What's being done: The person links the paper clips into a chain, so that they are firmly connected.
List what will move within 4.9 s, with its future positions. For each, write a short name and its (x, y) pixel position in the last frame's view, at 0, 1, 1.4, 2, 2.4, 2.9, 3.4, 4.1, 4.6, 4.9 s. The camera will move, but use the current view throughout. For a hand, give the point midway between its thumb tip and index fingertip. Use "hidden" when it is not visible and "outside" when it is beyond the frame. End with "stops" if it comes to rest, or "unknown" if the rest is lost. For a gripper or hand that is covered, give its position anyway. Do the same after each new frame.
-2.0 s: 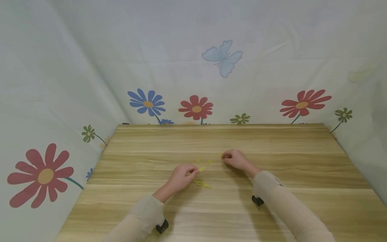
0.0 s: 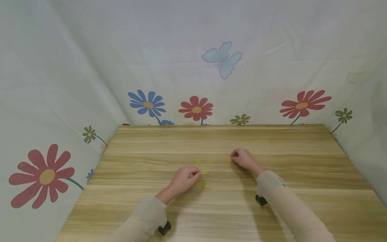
yellow paper clip: (231, 159) (229, 160) (229, 160) (229, 160) (221, 161) (215, 164) (211, 167) stops
right hand: (227, 157) (226, 159) (227, 160) (227, 159) (219, 160) (213, 163) (210, 165) stops

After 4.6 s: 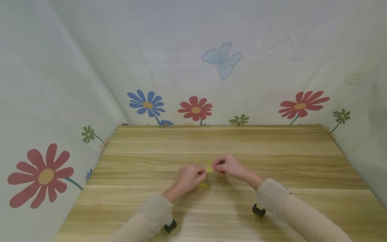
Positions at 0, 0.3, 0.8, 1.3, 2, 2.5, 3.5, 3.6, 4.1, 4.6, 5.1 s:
yellow paper clip chain: (203, 184) (203, 184) (202, 183) (202, 183) (208, 180) (207, 182) (196, 182) (195, 182) (188, 180) stops
yellow paper clip: (210, 168) (210, 168) (209, 166) (213, 169) (212, 172) (213, 175) hidden hidden hidden hidden hidden
left hand: (201, 173) (201, 173) (199, 170) (198, 171) (206, 173) (207, 176) (192, 170) (190, 170) (186, 167) (187, 169) (187, 170)
right hand: (209, 167) (209, 167) (208, 166) (211, 167) (210, 170) (212, 173) (210, 158) (209, 158) (206, 158) (206, 160) (208, 161)

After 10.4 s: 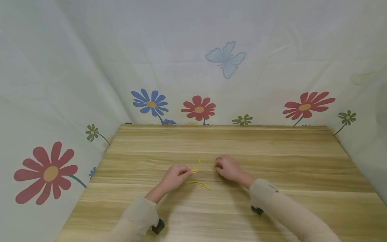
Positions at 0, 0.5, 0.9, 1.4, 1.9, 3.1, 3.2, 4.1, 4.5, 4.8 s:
yellow paper clip chain: (190, 181) (191, 181) (191, 181) (191, 181) (195, 182) (197, 182) (197, 182) (196, 181) (200, 182) (201, 183)
yellow paper clip: hidden (214, 167) (215, 167) (215, 165) (213, 163) (205, 169) (205, 168) (204, 169) stops
left hand: (189, 172) (189, 173) (189, 173) (190, 173) (193, 172) (195, 171) (194, 171) (194, 173) (199, 170) (201, 172)
right hand: (211, 167) (209, 163) (210, 163) (212, 164) (210, 163) (204, 169) stops

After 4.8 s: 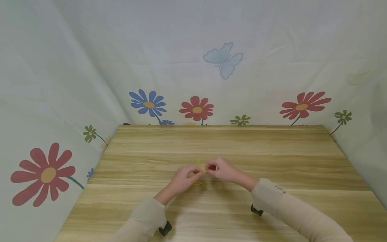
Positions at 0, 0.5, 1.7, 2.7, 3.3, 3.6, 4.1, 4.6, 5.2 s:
yellow paper clip chain: (199, 183) (193, 183) (184, 181) (184, 182) (184, 181) (185, 181) (187, 182) (190, 183) (192, 182)
yellow paper clip: (198, 161) (198, 161) (199, 160) (200, 161) (204, 160) (207, 160) (204, 164) (200, 168) (199, 169)
left hand: (199, 172) (191, 170) (177, 166) (176, 168) (178, 167) (180, 167) (187, 168) (191, 169) (191, 170)
right hand: (203, 171) (200, 163) (194, 157) (196, 159) (200, 159) (203, 159) (202, 163) (200, 166) (198, 168)

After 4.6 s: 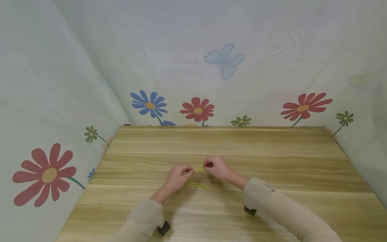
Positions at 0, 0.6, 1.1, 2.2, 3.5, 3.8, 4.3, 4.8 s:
yellow paper clip chain: (191, 184) (193, 183) (193, 183) (193, 183) (189, 183) (186, 182) stops
left hand: (192, 170) (192, 171) (190, 171) (191, 172) (184, 164) (178, 161) (174, 161) (175, 163)
right hand: (200, 167) (199, 169) (198, 169) (197, 168) (204, 171) (204, 180) (203, 184) (207, 182)

